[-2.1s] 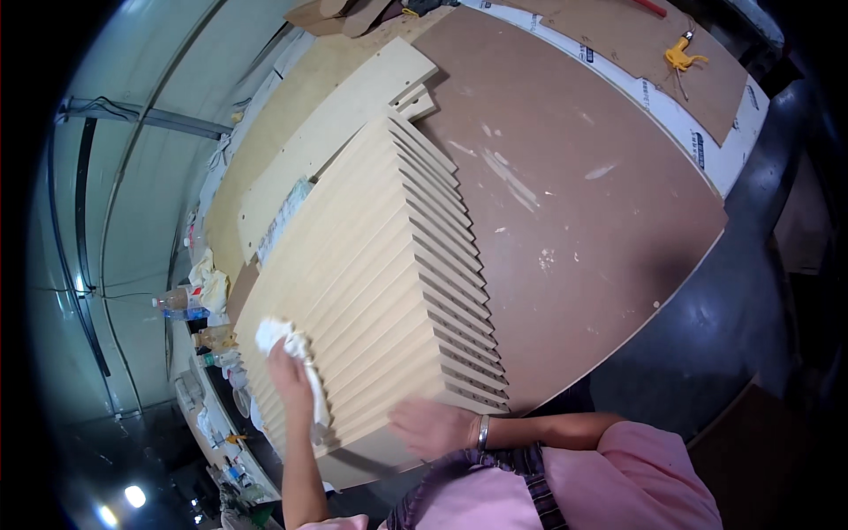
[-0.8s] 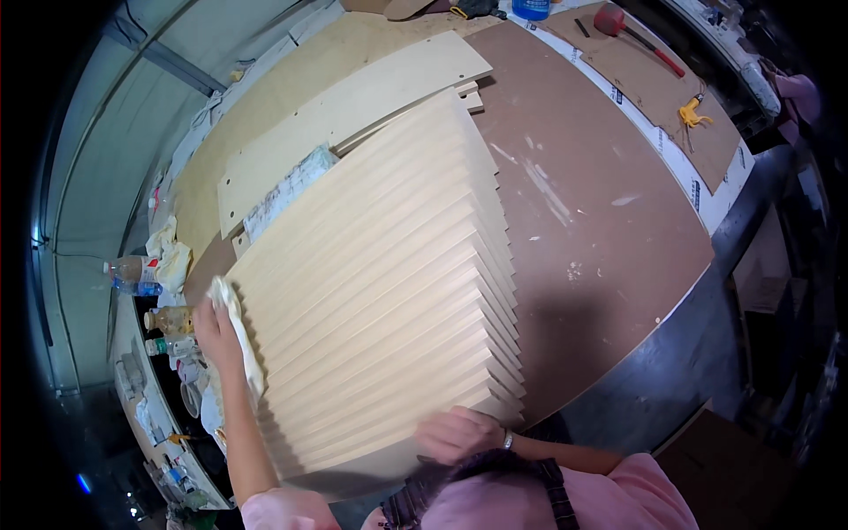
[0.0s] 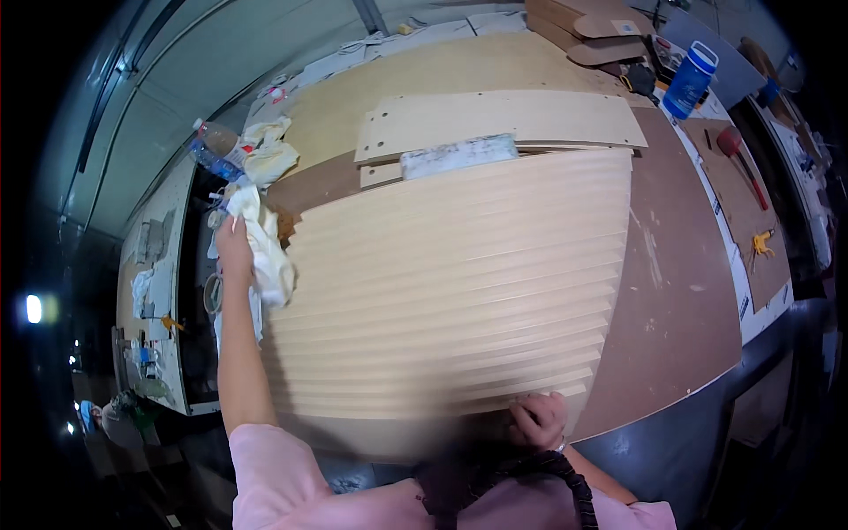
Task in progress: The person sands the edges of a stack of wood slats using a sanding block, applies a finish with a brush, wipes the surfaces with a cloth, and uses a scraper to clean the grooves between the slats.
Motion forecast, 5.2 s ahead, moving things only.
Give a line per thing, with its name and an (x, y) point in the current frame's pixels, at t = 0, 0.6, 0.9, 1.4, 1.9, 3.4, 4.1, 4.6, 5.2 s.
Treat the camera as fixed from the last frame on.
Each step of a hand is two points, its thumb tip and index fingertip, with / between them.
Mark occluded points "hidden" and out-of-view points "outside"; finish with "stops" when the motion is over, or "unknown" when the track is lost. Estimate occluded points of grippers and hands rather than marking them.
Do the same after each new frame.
white cloth: (265, 249) (271, 279) (309, 294) (291, 311) (263, 338) (283, 261) stops
stack of pale wood slats: (444, 291) (444, 291) (444, 291) (444, 291) (444, 291) (451, 286) (465, 280) (466, 292) (470, 303)
left hand: (245, 216)/(246, 211) (256, 273)/(254, 261) (288, 298)/(294, 288) (272, 308)/(270, 298) (255, 350)/(251, 339) (255, 364)/(281, 360) (274, 365)/(302, 353) (269, 319)/(301, 317) (284, 310)/(313, 306)
right hand: (510, 422)/(511, 406) (527, 412)/(533, 397) (531, 405)/(535, 393) (539, 400)/(540, 387) (536, 395)/(542, 381) (532, 402)/(540, 383) (595, 376)/(604, 342) (553, 174)/(562, 157) (522, 180)/(539, 189)

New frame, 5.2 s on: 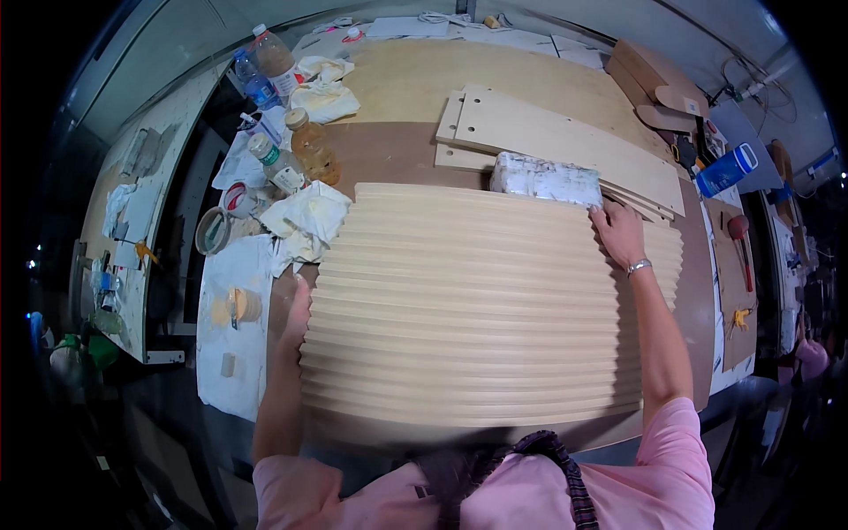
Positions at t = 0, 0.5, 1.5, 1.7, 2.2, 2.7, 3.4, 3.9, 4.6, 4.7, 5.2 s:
stack of pale wood slats: (484, 305) (482, 327) (536, 350) (536, 349) (521, 337) (526, 341) (502, 312) (518, 315) (498, 328) (497, 328) (485, 323)
white wrapped brick: (546, 180) (546, 180) (544, 208) (538, 230) (543, 224) stops
left hand: (297, 274)/(329, 275) (300, 277)/(335, 270) (564, 196)/(553, 180) (558, 227)/(551, 207) (551, 290)/(521, 275) (552, 299)/(525, 280) (542, 262)/(534, 228) (517, 259)/(505, 232) (311, 254)/(332, 242) (311, 258)/(326, 245) (268, 327)/(265, 321)
right hand: (593, 210)/(600, 222) (593, 248)/(607, 255) (581, 284)/(595, 280) (579, 286)/(592, 281) (597, 408)/(606, 406) (500, 423)/(499, 419) (494, 392)/(493, 382) (649, 418)/(642, 411) (703, 273)/(678, 256) (700, 272)/(675, 255) (683, 340)/(695, 306)

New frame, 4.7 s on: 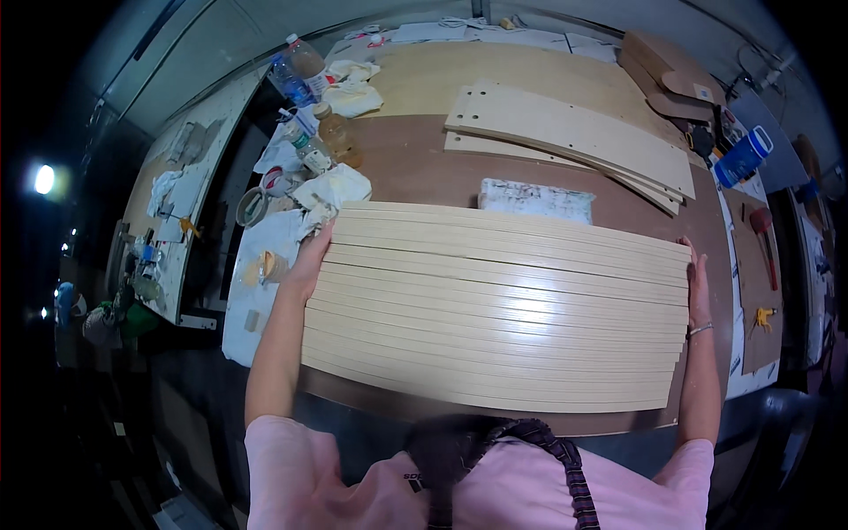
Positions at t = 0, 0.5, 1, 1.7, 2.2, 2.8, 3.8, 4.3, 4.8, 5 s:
small metal scraper blade: hidden (319, 300) hidden hidden (333, 299) (354, 297) (351, 314) (401, 327) (465, 349) (445, 346)
left hand: (327, 219)/(344, 214) (291, 286)/(289, 282) (333, 304)/(332, 292) (312, 310)/(307, 310) (328, 312)/(331, 302) (352, 307)/(355, 303) (364, 318)/(366, 319) (395, 336)/(399, 334) (450, 358)/(454, 354) (425, 346)/(430, 344)
right hand: (705, 252)/(681, 237) (682, 319)/(696, 284) (604, 372)/(624, 332) (600, 367)/(616, 329) (600, 370)/(616, 331) (597, 375)/(612, 334) (592, 377)/(609, 336) (590, 377)/(607, 335) stops

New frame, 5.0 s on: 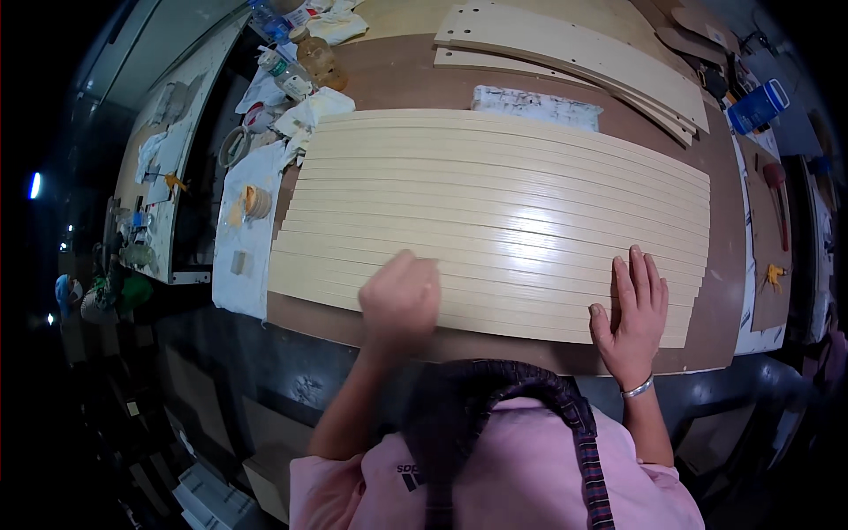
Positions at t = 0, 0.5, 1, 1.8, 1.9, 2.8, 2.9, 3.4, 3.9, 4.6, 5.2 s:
small metal scraper blade: (435, 264) (414, 248) (499, 271) (457, 288) (462, 290) (514, 301) (580, 312) (645, 311) (240, 313) (289, 214) (307, 271)
left hand: (413, 266)/(418, 264) (420, 259)/(421, 257) (482, 275)/(484, 274) (477, 307)/(481, 300) (480, 307)/(484, 301) (509, 308)/(511, 307) (555, 320)/(561, 316) (639, 322)/(644, 319) (245, 312)/(251, 312) (289, 219)/(293, 220) (302, 280)/(302, 273)
right hand: (597, 305)/(619, 258) (591, 305)/(615, 261) (581, 317)/(603, 269) (636, 343)/(688, 287) (636, 343)/(688, 287) (643, 347)/(696, 285) (639, 348)/(696, 279) (637, 348)/(695, 272) (674, 312)/(694, 270) (693, 287)/(700, 263) (699, 290)/(704, 269)

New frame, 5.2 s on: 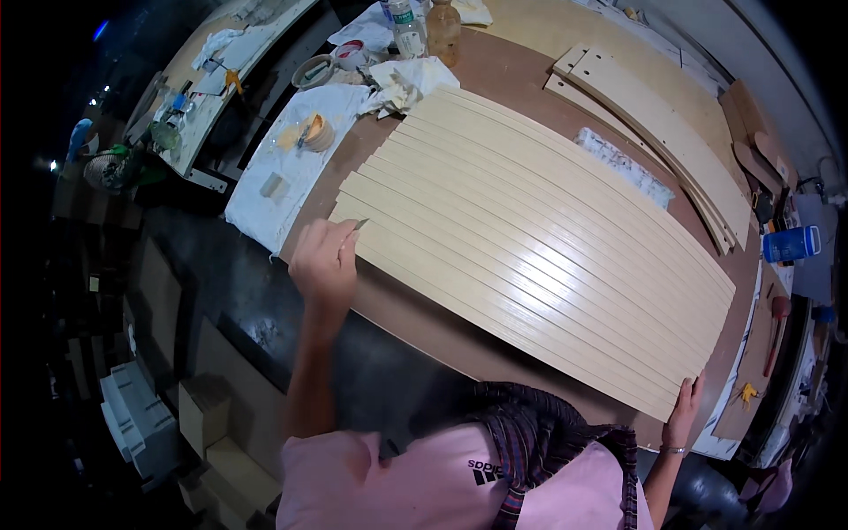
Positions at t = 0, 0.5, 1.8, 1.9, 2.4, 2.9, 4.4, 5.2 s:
small metal scraper blade: (360, 224) (405, 257) (423, 301) (450, 308) (502, 348) (502, 209) (499, 229) (600, 314)
left hand: (351, 232)/(355, 225) (392, 261)/(394, 266) (410, 302)/(416, 306) (432, 313)/(438, 316) (474, 344)/(478, 353) (491, 218)/(492, 213) (492, 237)/(491, 237) (579, 302)/(583, 300)

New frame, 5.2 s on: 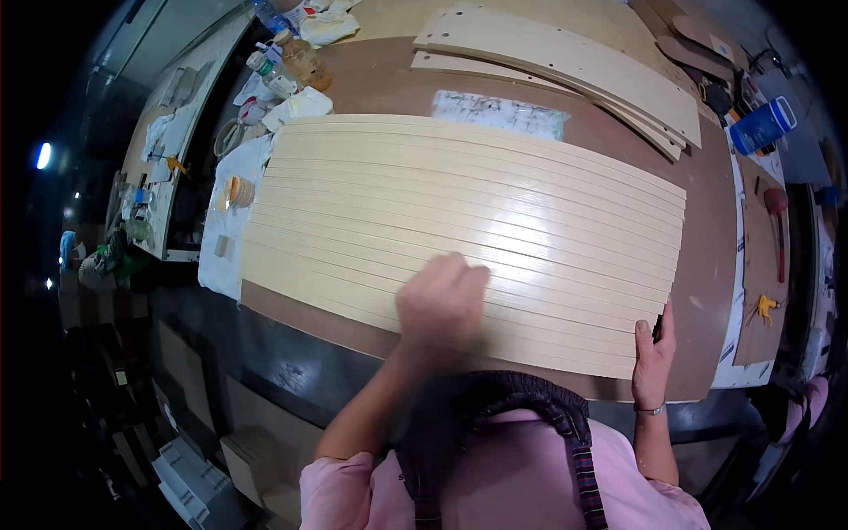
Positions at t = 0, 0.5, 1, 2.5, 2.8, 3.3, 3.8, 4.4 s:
small metal scraper blade: (488, 276) (411, 262) (519, 293) (556, 286) (564, 287) (593, 294) (620, 303) (658, 308)
left hand: (455, 270)/(460, 267) (407, 273)/(407, 269) (488, 296)/(491, 294) (547, 293)/(549, 291) (558, 297)/(558, 299) (588, 305)/(590, 306) (612, 313)/(614, 314) (650, 319)/(649, 325)

